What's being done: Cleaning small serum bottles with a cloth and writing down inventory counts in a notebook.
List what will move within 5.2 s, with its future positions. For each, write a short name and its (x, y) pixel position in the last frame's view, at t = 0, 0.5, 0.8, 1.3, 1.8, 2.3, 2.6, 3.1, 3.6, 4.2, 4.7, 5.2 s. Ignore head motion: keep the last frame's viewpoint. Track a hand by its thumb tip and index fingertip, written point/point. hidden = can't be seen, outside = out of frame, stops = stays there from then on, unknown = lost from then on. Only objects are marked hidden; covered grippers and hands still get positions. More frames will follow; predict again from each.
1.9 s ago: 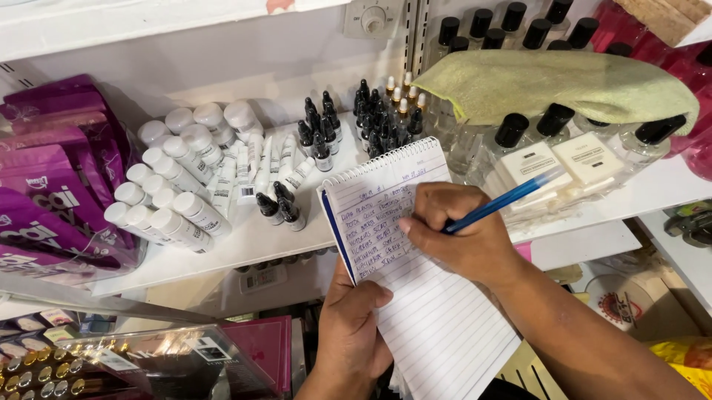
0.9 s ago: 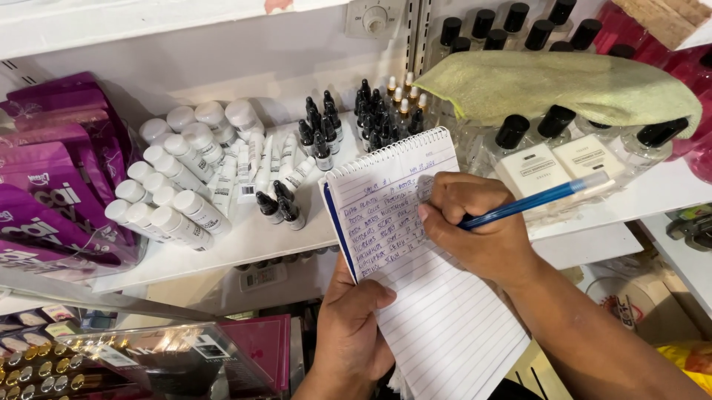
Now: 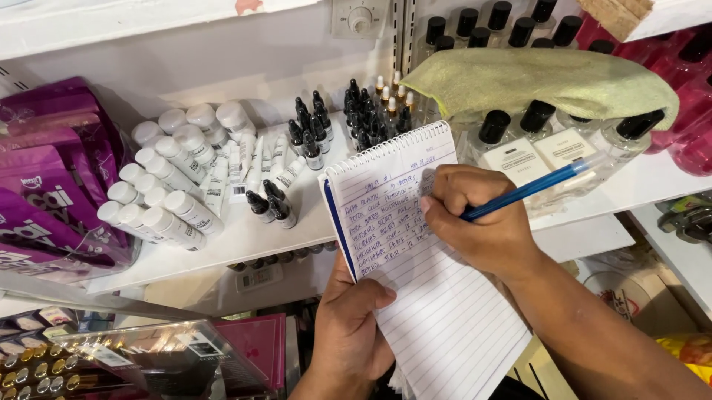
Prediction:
spiral notebook: (421, 262) (418, 263) (422, 266) (418, 264) (423, 260) (402, 213) (489, 155) (641, 74) outside outside outside outside
blue pen: (523, 191) (526, 199) (520, 190) (525, 194) (542, 189) (624, 214) outside outside outside outside outside outside
left hand: (388, 296)/(388, 220) (385, 297)/(386, 222) (385, 297)/(386, 221) (383, 297)/(386, 221) (374, 297)/(376, 226) (354, 271)/(341, 206) (437, 249)/(414, 170) (605, 141)/(630, 149) outside outside outside (621, 25)/outside
right hand: (421, 208)/(473, 219) (422, 207)/(471, 219) (423, 207)/(474, 217) (424, 205)/(472, 213) (483, 172)/(478, 184) (506, 206)/(488, 181) (674, 165)/(615, 153) outside outside outside outside outside

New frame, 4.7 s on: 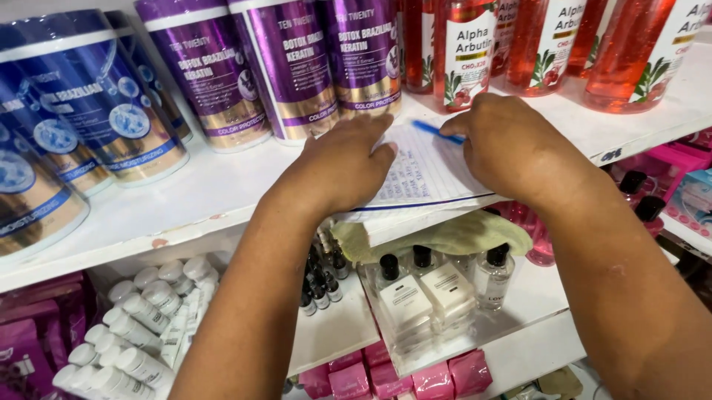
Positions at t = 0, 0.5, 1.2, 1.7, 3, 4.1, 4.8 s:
spiral notebook: (421, 172) (462, 143) stops
light green cloth: (434, 237) (434, 237) (434, 237) (391, 232) (239, 363) outside outside
left hand: (393, 147)/(386, 114) (287, 245)/(278, 190) (226, 372)/(190, 359) (257, 352)/(233, 333) (248, 357)/(262, 304) (303, 362)/(296, 349) (257, 330)/(237, 318)
right hand: (474, 144)/(442, 133) (374, 215)/(388, 143) (412, 246)/(415, 197) (439, 203)/(454, 170) (309, 398)/(293, 325) outside (332, 392)/(330, 397)

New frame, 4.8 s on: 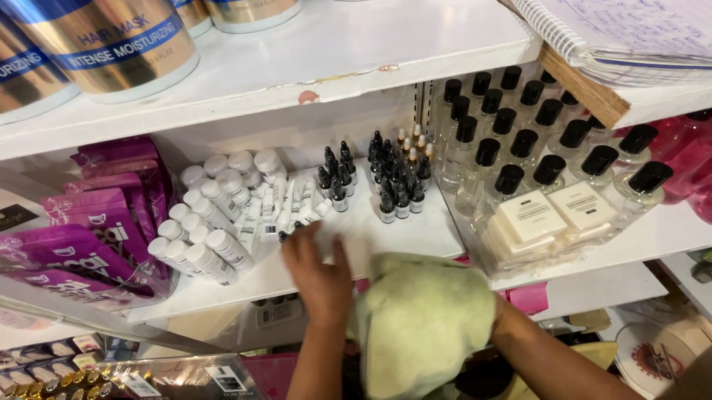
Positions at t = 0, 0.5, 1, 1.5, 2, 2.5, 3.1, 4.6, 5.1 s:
light green cloth: (423, 322) (438, 267) (431, 290) (441, 270) (448, 287) (451, 271) (448, 272) (444, 289) (427, 294)
black dropper serum bottle: (310, 259) (314, 257) (395, 260) (391, 249) (412, 268) (362, 230) (364, 214) stops
black dropper serum bottle: (285, 240) (285, 240) (285, 240) (285, 240) (285, 240) (285, 240) hidden (404, 255) (401, 247)
left hand: (337, 239)/(318, 225) (329, 247)/(315, 247) (410, 267)/(408, 251) (403, 251)/(391, 258) (394, 244)/(404, 252) (366, 222)/(350, 220) (295, 236)/(282, 219) (422, 261)/(409, 261) (390, 236)/(397, 228)
right hand: (412, 306)/(404, 310) (447, 268)/(432, 258) (433, 282)/(418, 263) (415, 287)/(404, 258) (410, 287)/(408, 256) (403, 285)/(414, 261) (416, 290)/(417, 263) (416, 283)/(419, 266) (394, 273)/(399, 255)

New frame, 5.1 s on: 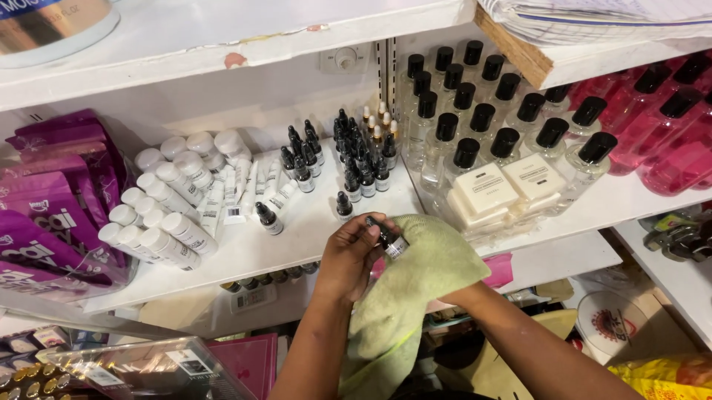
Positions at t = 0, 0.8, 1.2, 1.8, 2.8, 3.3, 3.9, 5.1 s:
light green cloth: (414, 287) (402, 293) (415, 276) (394, 258) (409, 277) (404, 276) (423, 270) (407, 274)
black dropper serum bottle: (388, 239) (367, 206) (366, 206) (364, 201) stops
black dropper serum bottle: (269, 219) (269, 219) (269, 219) (274, 216) (374, 235) (381, 235) (389, 201) (381, 198)
left hand: (376, 228)/(383, 220) (373, 208)/(368, 191) (368, 205)/(357, 179) (285, 214)/(278, 204) (397, 234)/(384, 233) (369, 216)/(365, 215) (400, 185)/(395, 174) (318, 174)/(310, 164)
right hand: (380, 266)/(385, 248) (400, 298)/(391, 264) (400, 302)/(388, 263) (408, 252)/(386, 235) (377, 265)/(368, 246) (383, 258)/(378, 234) (398, 262)/(394, 244) (383, 284)/(380, 269)

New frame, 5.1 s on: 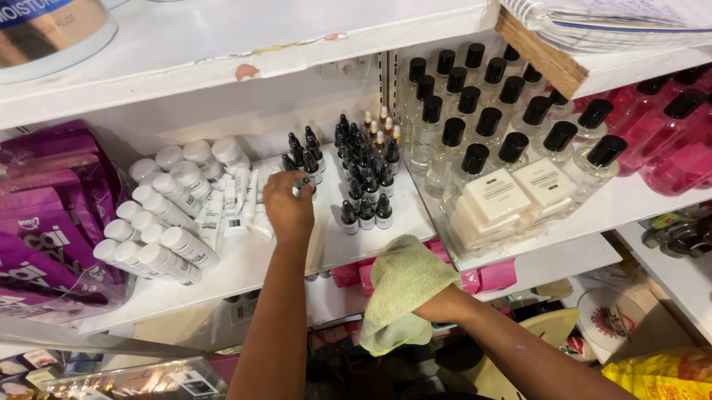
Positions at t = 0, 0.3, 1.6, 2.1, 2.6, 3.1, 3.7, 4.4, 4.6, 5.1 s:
light green cloth: (406, 287) (403, 271) (420, 270) (412, 288) (408, 293) (405, 289) (401, 288) (409, 268) (434, 257) (432, 300)
black dropper serum bottle: (305, 183) (329, 225) (380, 253) (362, 273) (317, 210) (329, 204) stops
black dropper serum bottle: (289, 166) (289, 166) (289, 166) (289, 166) (289, 166) (289, 166) (282, 175) (363, 231) (384, 241) (405, 261)
left hand: (312, 185)/(303, 175) (317, 204)/(315, 193) (365, 232)/(372, 227) (343, 240)/(351, 234) (316, 195)/(313, 184) (317, 182)/(319, 178) (283, 168)/(275, 159) (345, 210)/(345, 215) (398, 237)/(385, 240) (403, 257)/(406, 243)
right hand: (382, 298)/(378, 282) (386, 283)/(382, 265) (386, 263)/(383, 261) (433, 280)/(427, 276) (447, 286)/(440, 281) (452, 288)/(443, 281) (461, 288)/(451, 280) (414, 279)/(399, 268) (407, 263)/(392, 253) (424, 267)/(407, 255)

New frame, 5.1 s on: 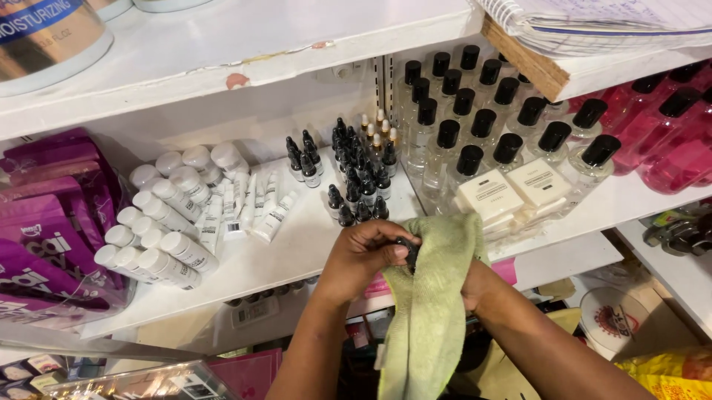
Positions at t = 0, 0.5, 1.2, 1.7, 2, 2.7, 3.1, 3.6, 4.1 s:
light green cloth: (434, 294) (434, 265) (430, 259) (410, 276) (406, 280) (407, 277) (410, 276) (395, 270) (434, 254)
black dropper serum bottle: (407, 253) (384, 244) (367, 250) (303, 238) (313, 222) (332, 221) stops
black dropper serum bottle: (310, 171) (310, 171) (310, 171) (310, 171) (310, 171) (307, 172) (302, 174) (338, 233) (382, 247)
left hand: (405, 252)/(408, 238) (377, 231)/(377, 233) (334, 228)/(336, 231) (294, 219)/(284, 223) (313, 204)/(297, 211) (306, 171)/(295, 153) (308, 176)/(300, 167) (337, 204)/(327, 204) (407, 240)/(401, 227)
right hand: (426, 262)/(409, 251) (387, 267)/(389, 246) (418, 263)/(418, 244) (404, 282)/(398, 261) (392, 308)/(379, 282) (390, 276)/(380, 254) (437, 253)/(431, 237) (386, 261)/(383, 240) (405, 265)/(405, 239)

